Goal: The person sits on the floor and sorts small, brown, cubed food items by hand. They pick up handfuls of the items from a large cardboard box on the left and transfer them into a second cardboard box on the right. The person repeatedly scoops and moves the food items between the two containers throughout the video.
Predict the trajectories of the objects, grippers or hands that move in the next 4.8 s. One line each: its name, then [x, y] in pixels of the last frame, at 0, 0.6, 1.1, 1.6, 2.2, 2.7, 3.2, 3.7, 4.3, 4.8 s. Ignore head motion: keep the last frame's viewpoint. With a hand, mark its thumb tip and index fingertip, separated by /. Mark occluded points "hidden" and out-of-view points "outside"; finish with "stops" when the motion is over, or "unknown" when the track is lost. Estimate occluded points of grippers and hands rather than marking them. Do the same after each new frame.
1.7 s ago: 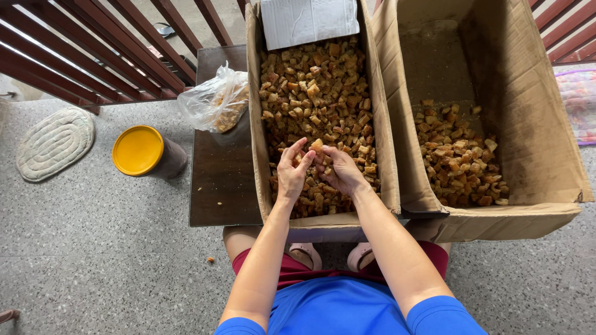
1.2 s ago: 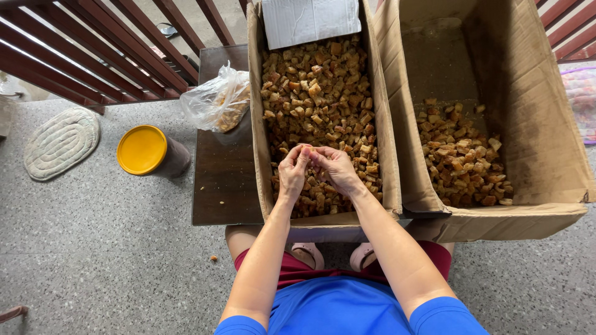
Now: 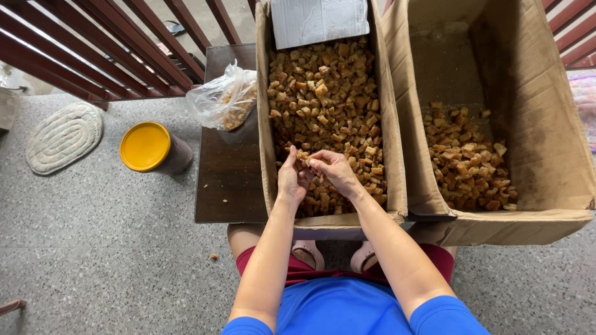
handful of brown food cubes: [304, 161] [318, 158] [330, 150] [330, 153] [330, 156] [338, 151] [337, 159] [330, 153] [330, 160] [329, 161]
left hand: [291, 146]/[299, 157] [306, 142]/[317, 154] [303, 139]/[310, 129] [328, 156]/[327, 139] [329, 148]/[328, 143] [335, 149]/[326, 132] [338, 150]/[331, 141] [320, 140]/[329, 144] [328, 145]/[328, 147] [325, 147]/[329, 152]
right hand: [311, 161]/[307, 160] [326, 160]/[325, 160] [349, 145]/[343, 137] [338, 143]/[329, 145] [334, 149]/[329, 149] [357, 134]/[335, 140] [344, 143]/[333, 150] [339, 143]/[330, 156] [335, 141]/[325, 151] [334, 147]/[332, 158]

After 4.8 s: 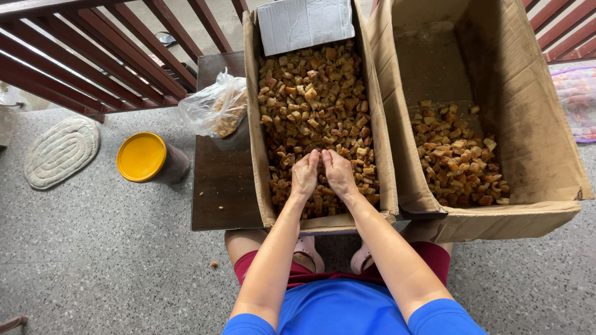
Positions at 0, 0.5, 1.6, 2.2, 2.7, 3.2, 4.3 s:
handful of brown food cubes: [320, 164] [321, 156] [336, 151] hidden hidden hidden hidden
handful of brown food cubes: hidden hidden [298, 156] [303, 149] [323, 146] [321, 149] [315, 152]
left hand: [315, 150]/[320, 154] [312, 148]/[324, 154] [288, 146]/[295, 141] [292, 148]/[304, 139] [314, 149]/[318, 138] [300, 144]/[306, 134] [294, 149]/[300, 148]
right hand: [324, 149]/[323, 161] [331, 143]/[324, 154] [365, 130]/[340, 133] [449, 118]/[462, 109] [334, 142]/[324, 141] [335, 143]/[330, 143] [333, 147]/[326, 142]

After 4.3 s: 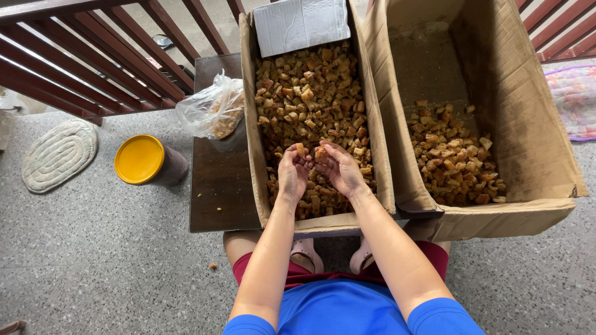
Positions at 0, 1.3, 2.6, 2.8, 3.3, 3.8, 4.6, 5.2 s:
handful of brown food cubes: [313, 153] [319, 157] [320, 155] [321, 156] [325, 161] [329, 154] [357, 153] [345, 155]
left hand: [292, 150]/[298, 148] [309, 149]/[320, 150] [308, 148]/[315, 150] [316, 150]/[317, 153] [324, 156]/[320, 148] [302, 146]/[307, 138] [329, 176]/[332, 159] [301, 159]/[306, 150]
right hand: [331, 147]/[324, 142] [329, 150]/[321, 153] [332, 144]/[322, 154] [330, 144]/[321, 154] [327, 147]/[326, 155] [339, 144]/[327, 145] [370, 138]/[363, 136] [356, 135]/[343, 133]

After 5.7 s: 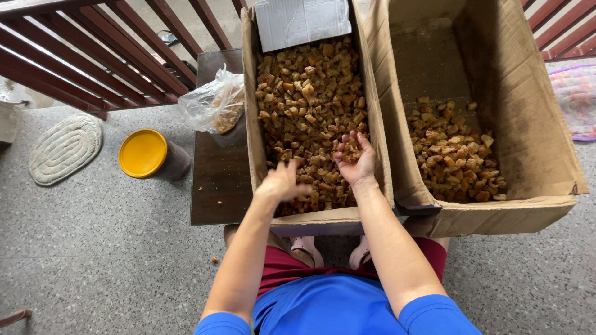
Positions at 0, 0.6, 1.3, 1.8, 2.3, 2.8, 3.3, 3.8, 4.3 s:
handful of brown food cubes: [350, 152] [347, 152] [338, 152] [327, 154] [327, 158] [350, 154] [356, 154] [350, 150] [321, 157]
left hand: [312, 192]/[292, 159] [313, 152]/[314, 146] [312, 143]/[317, 138] [304, 131]/[316, 130] [309, 133]/[308, 114] [299, 116]/[301, 105] [326, 139]/[320, 117] [294, 135]/[308, 135] [305, 147]/[310, 150]
right hand: [360, 133]/[354, 133] [358, 134]/[350, 132] [352, 133]/[335, 128] [350, 131]/[326, 134] [345, 132]/[319, 139] [366, 129]/[350, 131] [373, 135]/[357, 133] [363, 132]/[352, 130] [331, 144]/[320, 150]

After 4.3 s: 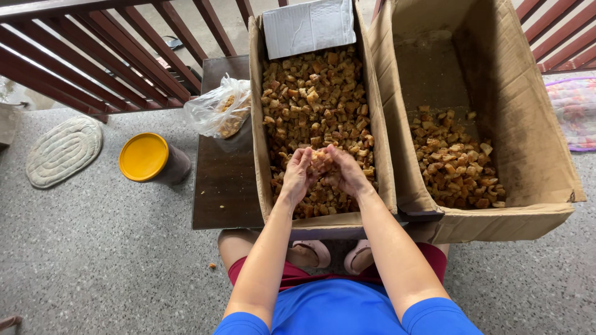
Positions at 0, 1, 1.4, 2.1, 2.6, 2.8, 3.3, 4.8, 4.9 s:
handful of brown food cubes: [322, 161] [331, 157] [337, 162] [346, 155] [471, 150] hidden hidden hidden hidden
left hand: [306, 150]/[312, 154] [308, 149]/[319, 144] [334, 151]/[335, 135] [288, 151]/[287, 148] [288, 154]/[285, 149] [289, 156]/[283, 149] [311, 172]/[296, 159] [294, 149]/[298, 146] [299, 151]/[302, 146]
right hand: [332, 148]/[322, 154] [343, 144]/[332, 143] [349, 141]/[328, 142] [355, 134]/[348, 141] [472, 125]/[475, 123] [468, 115]/[477, 107] [322, 164]/[327, 146] [343, 142]/[330, 141] [346, 141]/[329, 141]

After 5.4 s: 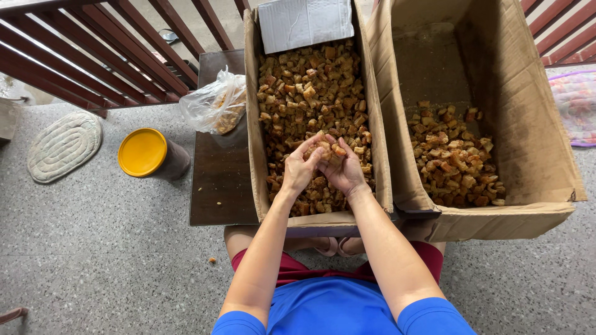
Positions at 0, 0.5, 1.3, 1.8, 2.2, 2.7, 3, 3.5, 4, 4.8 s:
left hand: [321, 150]/[318, 135] [327, 156]/[330, 144] [318, 151]/[314, 146] [330, 151]/[329, 141] [306, 141]/[319, 141] [314, 142]/[328, 142] [312, 147]/[319, 145] [298, 139]/[309, 132] [301, 139]/[304, 128] [307, 130]/[307, 125]
right hand: [343, 138]/[326, 135] [344, 137]/[326, 135] [328, 144]/[322, 141] [354, 135]/[329, 134] [357, 136]/[333, 133] [359, 135]/[333, 132] [355, 135]/[330, 135] [343, 139]/[323, 135] stops

